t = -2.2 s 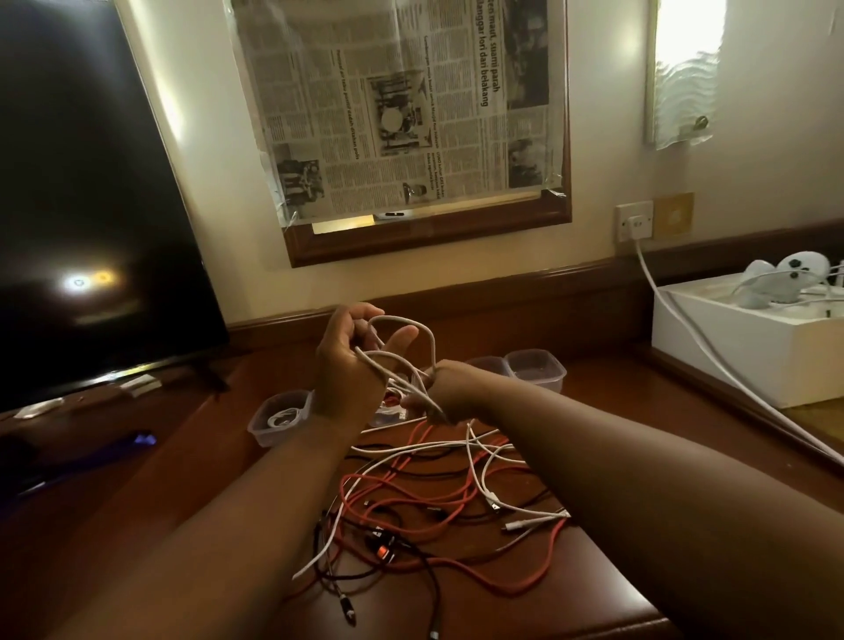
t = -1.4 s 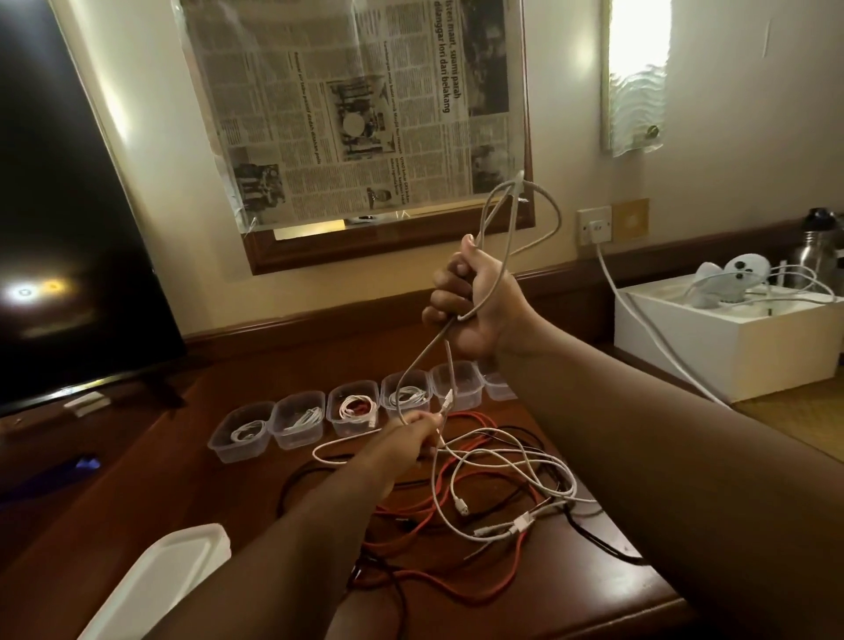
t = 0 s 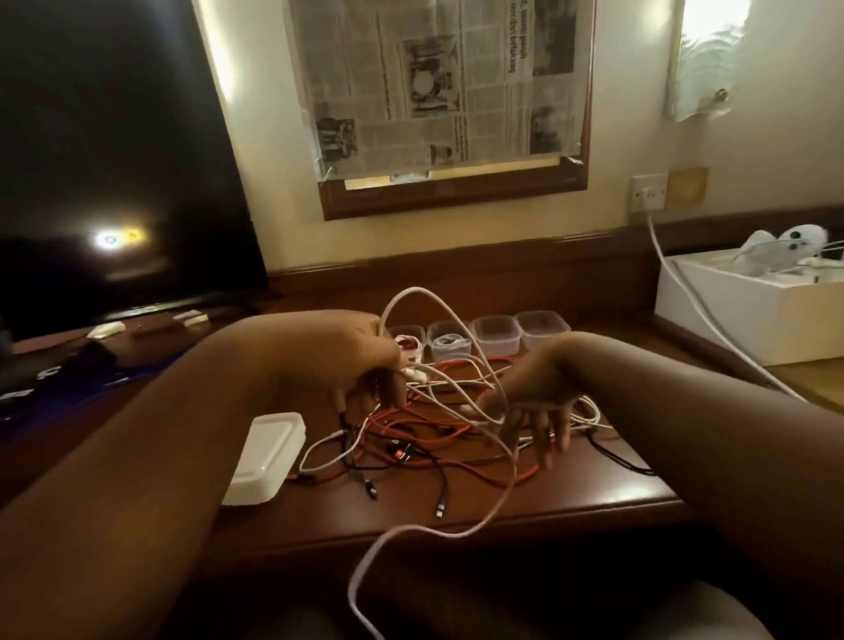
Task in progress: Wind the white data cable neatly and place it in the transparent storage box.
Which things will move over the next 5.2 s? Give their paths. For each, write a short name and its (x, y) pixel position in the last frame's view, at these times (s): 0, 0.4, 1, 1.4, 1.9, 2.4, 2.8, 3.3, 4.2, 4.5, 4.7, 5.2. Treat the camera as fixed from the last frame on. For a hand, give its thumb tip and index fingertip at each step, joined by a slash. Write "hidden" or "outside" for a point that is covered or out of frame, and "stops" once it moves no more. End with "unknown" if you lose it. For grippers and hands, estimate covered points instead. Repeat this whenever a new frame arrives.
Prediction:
white data cable: (462, 383) (423, 403) (400, 451) (409, 434) (434, 479) (431, 312) (430, 309) (453, 322) (461, 269) (383, 494) (429, 329) (437, 317)
left hand: (406, 357)/(401, 403) (381, 274)/(394, 341) (416, 296)/(406, 345) (400, 289)/(406, 312) (424, 344)/(439, 356) (420, 338)/(428, 345) (416, 310)/(419, 314) (444, 358)/(439, 360) (444, 360)/(459, 357) (422, 350)/(416, 353) (407, 333)/(418, 328) (419, 340)/(432, 332)
right hand: (466, 414)/(497, 451) (472, 399)/(528, 424) (432, 314)/(436, 337) (430, 306)/(421, 325) (400, 308)/(429, 332) (438, 335)/(425, 331) (425, 288)/(423, 310) (424, 323)/(454, 360) (428, 279)/(431, 312) (409, 334)/(427, 367) (421, 304)/(437, 341) (428, 284)/(418, 317)

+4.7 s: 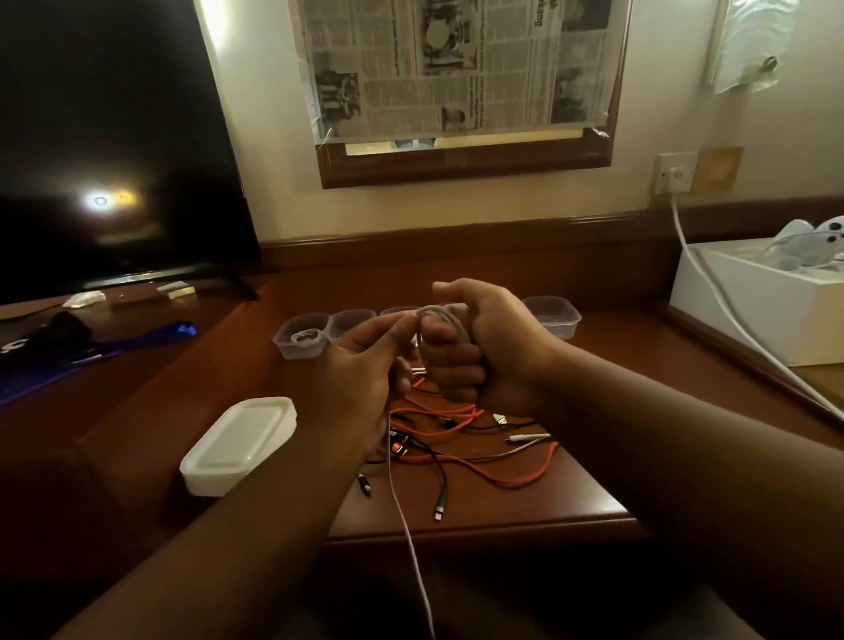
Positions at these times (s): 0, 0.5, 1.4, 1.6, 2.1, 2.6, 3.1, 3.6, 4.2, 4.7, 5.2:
white data cable: (438, 319) (448, 305) (440, 350) (437, 304) (489, 306) (454, 286) (470, 311) (436, 381) (440, 349) (446, 317) (470, 329)
left hand: (412, 323)/(425, 317) (426, 331)/(441, 323) (429, 334)/(428, 335) (418, 315)/(432, 330) (447, 370)/(461, 363) (425, 314)/(436, 310) (439, 371)/(436, 359) (468, 380)/(450, 358) (444, 327)/(419, 355) (453, 297)/(435, 326) (449, 323)/(456, 314)
right hand: (430, 290)/(449, 336) (440, 267)/(427, 307) (433, 276)/(451, 371) (465, 240)/(447, 315) (429, 323)/(469, 356) (485, 231)/(459, 287) (408, 311)/(443, 368) (420, 326)/(429, 404) (437, 310)/(423, 335) (455, 291)/(446, 307) (490, 305)/(484, 319)

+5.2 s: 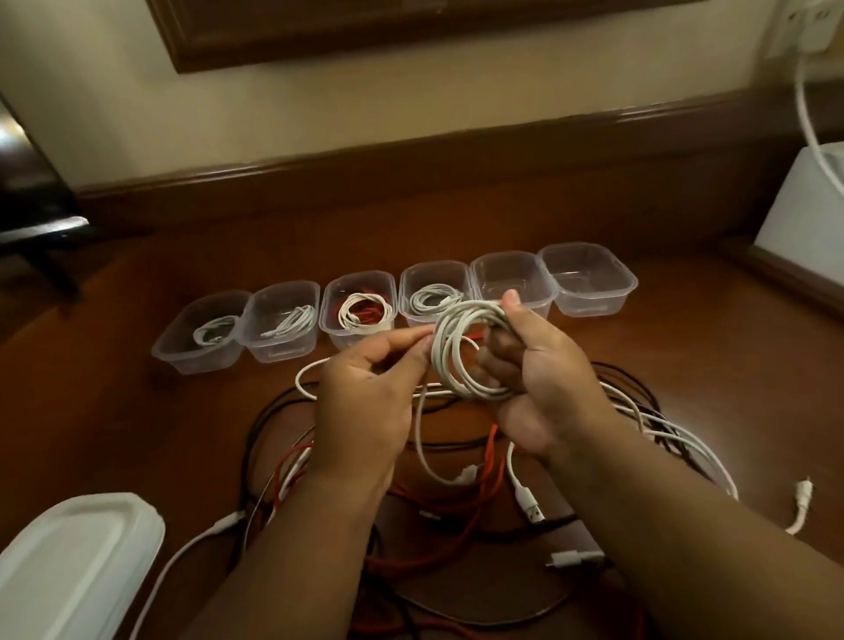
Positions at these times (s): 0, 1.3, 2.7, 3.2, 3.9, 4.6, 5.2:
white data cable: (468, 348) (484, 334) (428, 353) (445, 347) (437, 327) (433, 330) (448, 335)
left hand: (426, 339)/(438, 323) (436, 374)/(461, 344) (450, 383)/(440, 329) (430, 398)/(439, 326) (433, 358)/(422, 337) (417, 343)/(416, 327) (455, 371)/(441, 322)
right hand: (503, 293)/(495, 328) (513, 288)/(504, 306) (455, 336)/(451, 346) (470, 326)/(461, 335) (462, 332)/(445, 334) (462, 319)/(437, 339) (453, 339)/(451, 352)

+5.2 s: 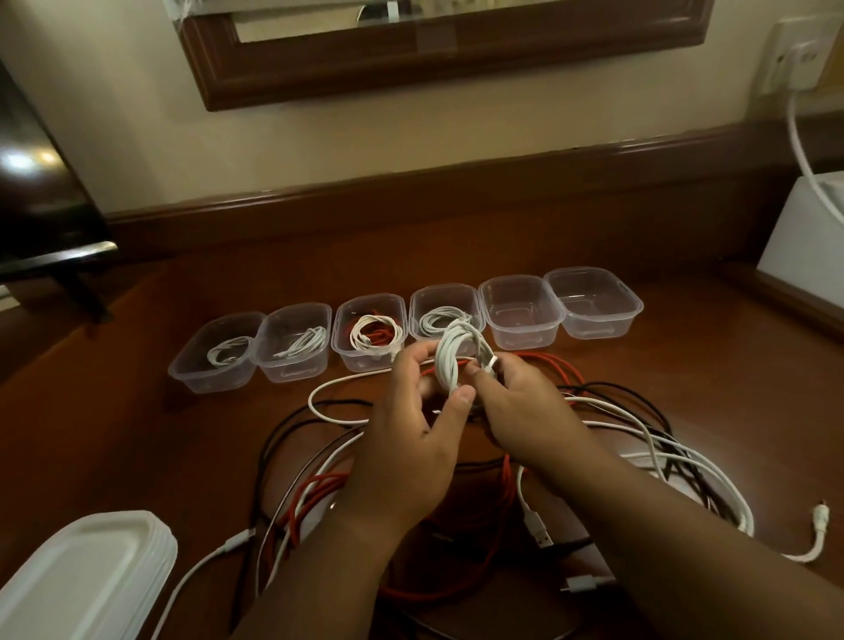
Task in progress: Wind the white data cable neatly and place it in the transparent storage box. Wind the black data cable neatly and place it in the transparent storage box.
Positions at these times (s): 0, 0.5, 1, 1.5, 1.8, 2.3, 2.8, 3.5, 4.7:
white data cable: (462, 355) (452, 390) (467, 384) (531, 284) (505, 296) (511, 310) (524, 318) stops
black data cable: (501, 552) (501, 552) (501, 552) (501, 552) (501, 552) (501, 552) (501, 552) (501, 552) (468, 514)
white USB cable: (607, 416) (607, 416) (607, 416) (607, 416) (607, 416) (607, 416) (491, 433) (588, 254) hidden
left hand: (467, 391)/(454, 343) (446, 386)/(446, 353) (446, 363)/(448, 342) (518, 367)/(514, 326) (530, 362)/(519, 326) (518, 366)/(511, 338) (459, 416)/(455, 414) (407, 351)/(408, 349) (443, 528)/(448, 514)
right hand: (464, 360)/(462, 373) (473, 350)/(460, 367) (483, 356)/(472, 360) (546, 262)/(547, 261) (524, 278)/(520, 274) (505, 278)/(518, 277) (506, 408)/(503, 387) (548, 249)/(549, 283) (495, 515)/(487, 496)

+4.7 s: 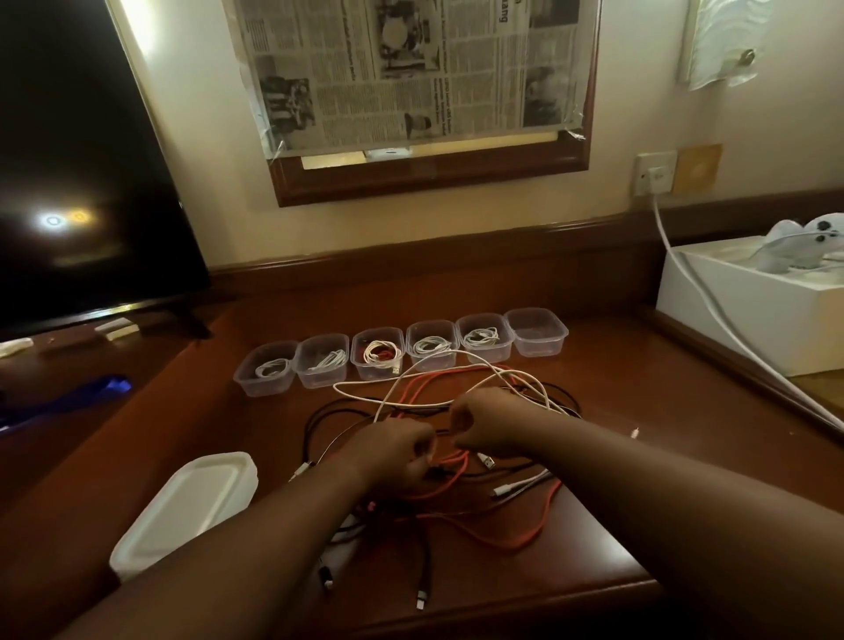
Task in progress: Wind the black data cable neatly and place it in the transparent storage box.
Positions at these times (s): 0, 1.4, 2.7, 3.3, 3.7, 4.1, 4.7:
black data cable: (442, 442) (493, 358) (553, 287) (456, 313) (489, 256) (442, 304) (494, 267)
left hand: (427, 453)/(431, 448) (438, 382)/(438, 381) (525, 386)/(532, 396) (436, 323)/(434, 339) (389, 324)/(401, 360) (392, 256)/(429, 275) (424, 380)/(432, 395)
right hand: (456, 439)/(453, 432) (478, 294)/(468, 316) (572, 255)/(549, 283) (493, 313)/(497, 343) (521, 260)/(492, 288) (423, 353)/(427, 345) (505, 249)/(484, 265)

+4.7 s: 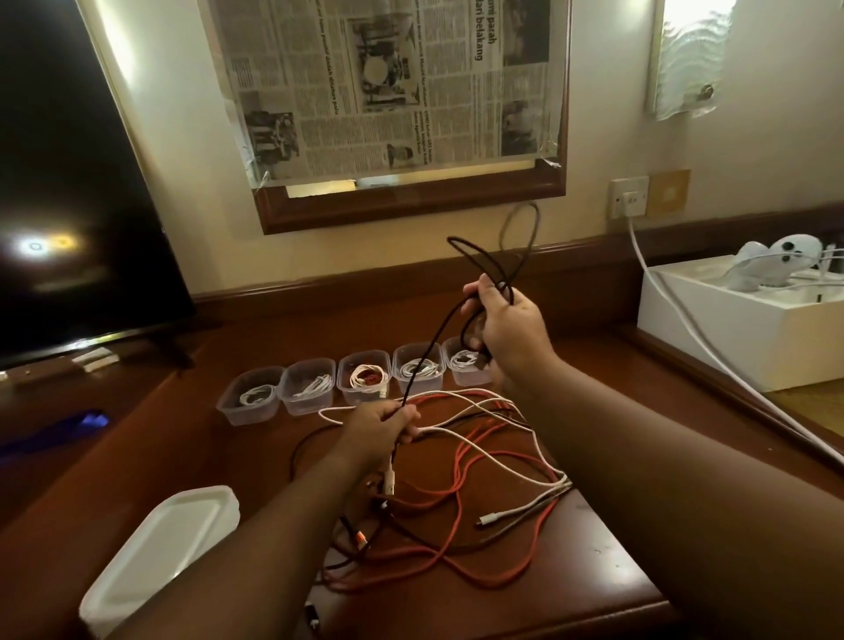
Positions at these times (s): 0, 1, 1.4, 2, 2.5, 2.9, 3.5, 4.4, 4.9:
black data cable: (477, 290) (439, 473) (427, 521) (411, 473) (443, 423) (401, 588) (459, 405) (447, 444) (469, 395)
left hand: (409, 407)/(417, 422) (379, 385)/(403, 389) (419, 540)/(432, 520) (417, 420)/(427, 464) (443, 460)/(460, 486) (419, 441)/(427, 463) (423, 458)/(434, 466) (433, 457)/(434, 459) (445, 467)/(465, 478)
right hand: (483, 277)/(464, 293) (459, 460)/(476, 495) (454, 493)/(447, 548) (460, 456)/(502, 482) (458, 425)/(439, 419) (432, 401)/(426, 431) (486, 347)/(447, 423) (406, 449)/(458, 491) (418, 405)/(418, 411)

